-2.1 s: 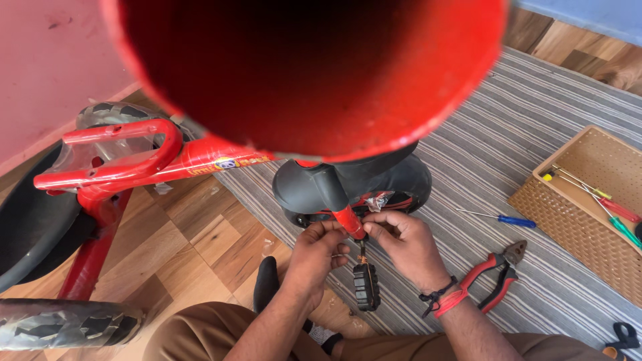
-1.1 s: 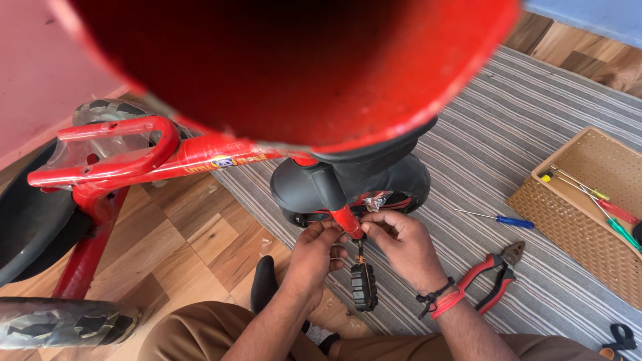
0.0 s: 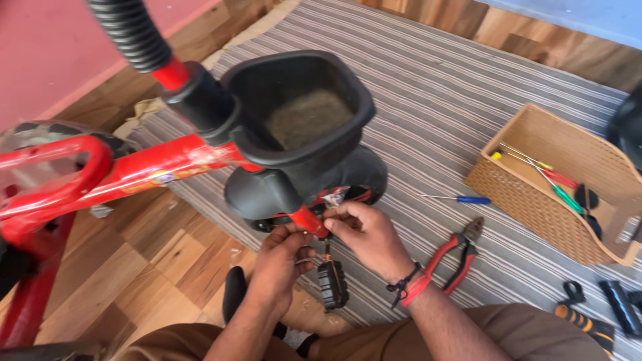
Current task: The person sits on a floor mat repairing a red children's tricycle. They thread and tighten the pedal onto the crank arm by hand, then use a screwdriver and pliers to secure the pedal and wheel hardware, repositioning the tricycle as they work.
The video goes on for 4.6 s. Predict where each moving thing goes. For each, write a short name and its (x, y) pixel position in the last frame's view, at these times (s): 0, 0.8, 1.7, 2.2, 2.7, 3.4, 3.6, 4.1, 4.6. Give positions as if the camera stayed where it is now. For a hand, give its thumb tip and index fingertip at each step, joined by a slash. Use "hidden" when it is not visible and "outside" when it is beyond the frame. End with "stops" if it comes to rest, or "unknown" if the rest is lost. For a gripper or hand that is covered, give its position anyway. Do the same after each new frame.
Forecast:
right hand: (329, 223)/(326, 216) (329, 224)/(327, 221) (330, 222)/(327, 219) (332, 220)/(330, 213) (330, 223)/(327, 219) (329, 222)/(326, 223) (331, 226)/(328, 222) (330, 225)/(327, 222) (352, 216)/(351, 216)

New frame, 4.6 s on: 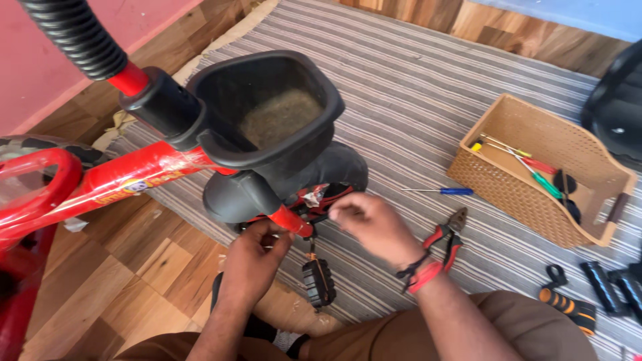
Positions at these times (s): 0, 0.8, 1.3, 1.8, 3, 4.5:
blue-handled screwdriver: (445, 191) (441, 201) (372, 220) (361, 204) hidden (367, 207)
right hand: (334, 214)/(333, 215) (419, 202)/(413, 201) (358, 224)/(351, 217) (336, 216)/(331, 210) (380, 259)/(383, 259) (366, 218)/(362, 202)

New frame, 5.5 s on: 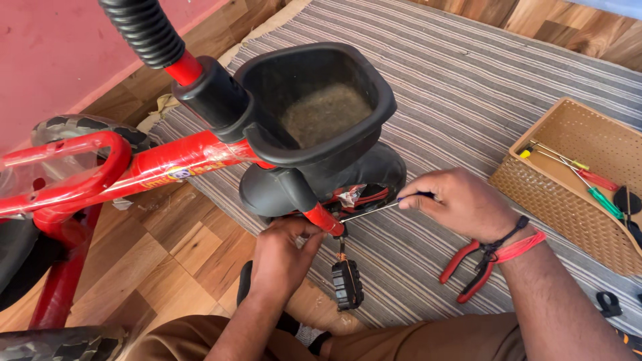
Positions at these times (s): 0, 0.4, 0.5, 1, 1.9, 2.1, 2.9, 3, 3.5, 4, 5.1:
right hand: (403, 206)/(400, 199) (401, 209)/(394, 194) (400, 210)/(393, 202) (407, 199)/(403, 195) (415, 185)/(411, 196) (408, 185)/(408, 183) (413, 181)/(416, 192) (412, 173)/(418, 190) (414, 185)/(422, 197) (408, 203)/(405, 200) (394, 209)/(386, 200)

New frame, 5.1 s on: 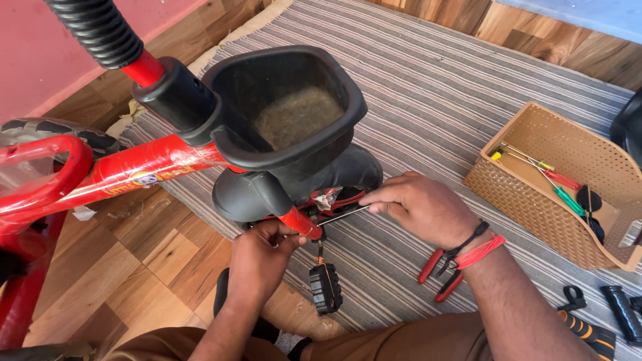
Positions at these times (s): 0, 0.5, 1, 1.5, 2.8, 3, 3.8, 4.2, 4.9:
right hand: (370, 212)/(362, 203) (374, 207)/(371, 202) (376, 202)/(375, 196) (377, 208)/(374, 198) (376, 208)/(373, 198) (376, 212)/(372, 200) (370, 213)/(360, 201) stops

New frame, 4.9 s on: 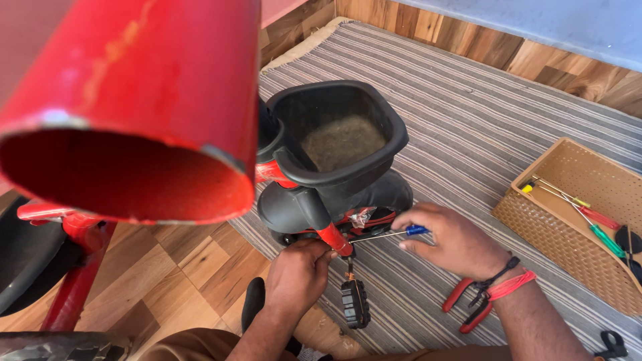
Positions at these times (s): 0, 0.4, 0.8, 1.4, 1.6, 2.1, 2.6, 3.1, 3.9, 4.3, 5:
blue-handled screwdriver: (411, 231) (409, 230) (409, 228) (443, 255) (443, 257) (443, 263) stops
red and black pliers: (471, 300) (471, 300) (471, 300) (471, 300) (471, 300) (471, 300) (471, 300) (479, 302) (423, 275) outside outside
left hand: (329, 256)/(333, 248) (328, 254)/(332, 247) (330, 254)/(333, 246) (323, 251)/(326, 246) (332, 252)/(333, 249) (332, 254)/(331, 250) (330, 253)/(328, 248) (341, 263)/(339, 267) (341, 278)/(339, 280) (324, 356)/(329, 346) (321, 333)/(331, 320)
right hand: (402, 243)/(396, 224) (405, 226)/(400, 223) (405, 234)/(405, 227) (442, 246)/(440, 232) (396, 248)/(395, 237) (354, 246)/(352, 241) (351, 244)/(349, 243) (421, 259)/(439, 254) (431, 281)/(438, 252) (331, 331)/(346, 317) (349, 316)/(363, 284)

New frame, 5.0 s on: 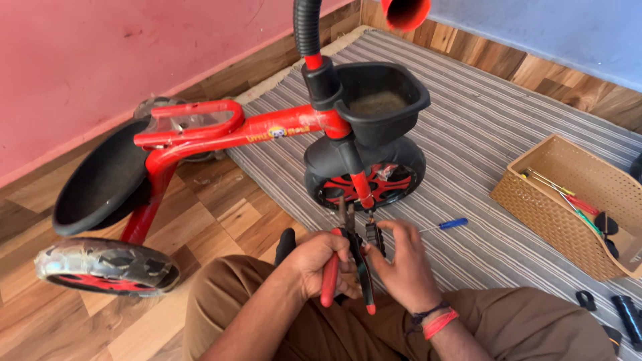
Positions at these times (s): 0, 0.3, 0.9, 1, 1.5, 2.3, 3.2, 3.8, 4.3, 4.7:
red children's tricycle: (301, 121) (301, 121) (301, 121) (301, 121) (296, 126) (302, 120) (283, 131) stops
red and black pliers: (347, 251) (353, 244) (358, 241) (357, 241) (360, 240) (368, 242) (375, 246) (388, 241) (407, 222) (417, 228)
left hand: (347, 257)/(354, 251) (349, 252)/(354, 245) (351, 248)/(352, 242) (353, 247)/(357, 243) (352, 246)/(357, 241) (358, 260)/(372, 250) (356, 265)/(368, 257) (357, 244)/(371, 244) (361, 216)/(380, 235) (372, 222)/(379, 229)
right hand: (369, 246)/(382, 223) (373, 240)/(382, 219) (379, 227)/(370, 196) (379, 226)/(369, 196) (376, 228)/(371, 197) (387, 220)/(377, 216) (379, 240)/(371, 222) (378, 243)/(371, 223) (375, 245)/(368, 221) (365, 256)/(367, 221)

